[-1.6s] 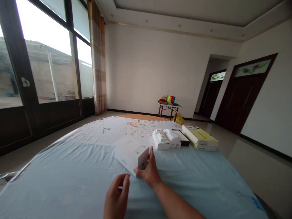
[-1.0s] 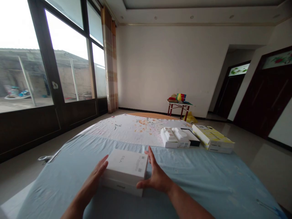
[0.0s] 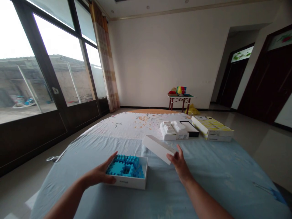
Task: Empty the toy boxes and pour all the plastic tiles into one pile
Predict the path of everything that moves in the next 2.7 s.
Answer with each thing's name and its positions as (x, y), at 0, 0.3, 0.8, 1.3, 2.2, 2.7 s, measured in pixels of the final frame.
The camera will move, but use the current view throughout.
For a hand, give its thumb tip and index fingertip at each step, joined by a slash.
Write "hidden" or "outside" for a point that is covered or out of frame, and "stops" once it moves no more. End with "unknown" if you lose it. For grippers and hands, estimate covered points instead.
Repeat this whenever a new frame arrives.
white iPhone box: (126, 175) (110, 173) (101, 167) (111, 165) (138, 157) (114, 152)
blue plastic tiles: (125, 167) (108, 164) (109, 159) (124, 169) (135, 173) (135, 173)
left hand: (114, 178)/(117, 152) (94, 170)/(93, 149) (101, 151)/(100, 138) (125, 151)/(123, 134) (135, 159)/(131, 150) (115, 154)/(103, 145)

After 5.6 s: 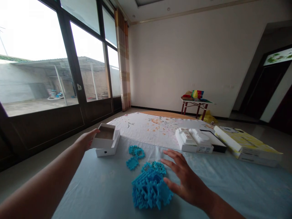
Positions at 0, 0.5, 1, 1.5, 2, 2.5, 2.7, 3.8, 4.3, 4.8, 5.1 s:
white box lid: (104, 136) (111, 136) stops
blue plastic tiles: (150, 184) (150, 184) (150, 184) (150, 184) (151, 181) (170, 199) (168, 198) (202, 207) stops
shallow white phone box: (186, 145) (186, 145) (184, 140) (182, 143) (187, 169) (181, 164) (180, 168) (183, 172) (186, 165) (156, 158) (139, 155)
flat white molded insert: (185, 136) (185, 136) (184, 134) (182, 137) (188, 159) (181, 155) (181, 159) (192, 149) (191, 149) (196, 147) (195, 148)
green plastic tiles: hidden hidden hidden hidden hidden hidden hidden (180, 165) (183, 156) (155, 156) (140, 157)
right hand: (168, 179)/(162, 162) (200, 152)/(197, 145) (182, 144)/(197, 138) (183, 149)/(194, 138) (201, 181)/(205, 159) (190, 175)/(196, 156) (194, 182)/(196, 160) (208, 162)/(201, 160) (209, 163)/(203, 159) (213, 162)/(208, 160) (211, 162)/(207, 160)

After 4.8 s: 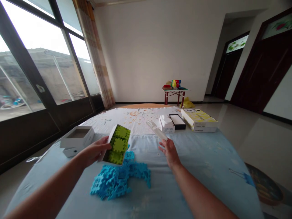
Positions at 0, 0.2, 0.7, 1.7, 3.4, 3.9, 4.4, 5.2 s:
shallow white phone box: (119, 148) (101, 148) (112, 147) (110, 139) hidden (95, 138) stops
flat white molded insert: (157, 131) (156, 132) (156, 133) (150, 133) hidden (94, 131) stops
green plastic tiles: (121, 146) (105, 150) (113, 160) (124, 167) stops
right hand: (164, 140)/(163, 139) (163, 140)/(163, 139) (163, 141)/(164, 139) (156, 143)/(159, 138) (153, 149)/(154, 143) (152, 151)/(153, 145) (152, 151)/(153, 145) (162, 132)/(174, 126)

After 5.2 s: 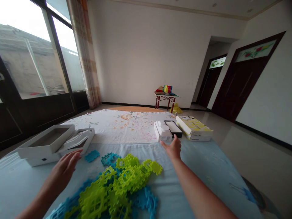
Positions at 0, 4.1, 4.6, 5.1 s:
white vivo box: (163, 135) (148, 155) (154, 147) (149, 172)
raised white plastic insert: (162, 127) hidden (63, 170) (131, 155)
right hand: (162, 141)/(174, 135) (159, 183)/(165, 162) (167, 165)/(173, 153) (162, 167)/(160, 161)

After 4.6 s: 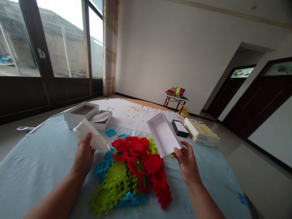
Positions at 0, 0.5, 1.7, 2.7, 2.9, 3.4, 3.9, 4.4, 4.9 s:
white vivo box: (164, 135) (158, 153) (155, 145) (116, 124) (114, 124) (111, 122) (116, 122) stops
raised white plastic insert: (92, 135) (146, 137) (157, 149) (115, 118) (113, 118) (110, 116) (115, 116) stops
black box: (180, 129) (180, 129) (180, 129) (180, 129) (180, 129) (180, 129) (180, 129) (179, 128) (172, 135)
white cover card: (181, 127) (181, 127) (181, 127) (181, 127) (181, 127) (181, 127) (181, 127) (180, 126) (174, 132)
left hand: (92, 134)/(92, 131) (142, 145)/(142, 127) (155, 167)/(155, 133) (110, 139)/(111, 148) (110, 139)/(111, 147) (110, 139)/(111, 147) (112, 140)/(113, 143) stops
right hand: (175, 149)/(181, 143) (171, 149)/(168, 147) (171, 147)/(168, 147) (121, 121)/(121, 124) (118, 123)/(119, 127) (108, 121)/(109, 120) (150, 122)/(151, 119) (177, 130)/(187, 130) (175, 139)/(182, 133)

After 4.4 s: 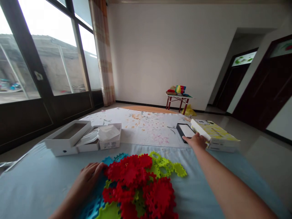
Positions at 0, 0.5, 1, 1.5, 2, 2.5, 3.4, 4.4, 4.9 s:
black box: (186, 133) (180, 143) (182, 154) (145, 183) (137, 201) (138, 181) (141, 179) (128, 171) (125, 174)
white cover card: (187, 130) (180, 140) (183, 150) (146, 179) (138, 197) (138, 179) (142, 179) (179, 150) (180, 153)
left hand: (104, 167)/(107, 168) (104, 167)/(108, 169) (101, 166)/(105, 160) (117, 217)/(119, 155) outside/(118, 164) (116, 209)/(113, 157) (123, 205)/(116, 160) (118, 191)/(108, 153) (107, 190)/(114, 162)
right hand: (184, 136)/(196, 134) (183, 150)/(191, 140) (188, 165)/(196, 151) outside/(167, 170) outside/(162, 189) (172, 193)/(170, 184) (173, 188)/(171, 182) (200, 163)/(200, 159) (200, 164)/(200, 159)

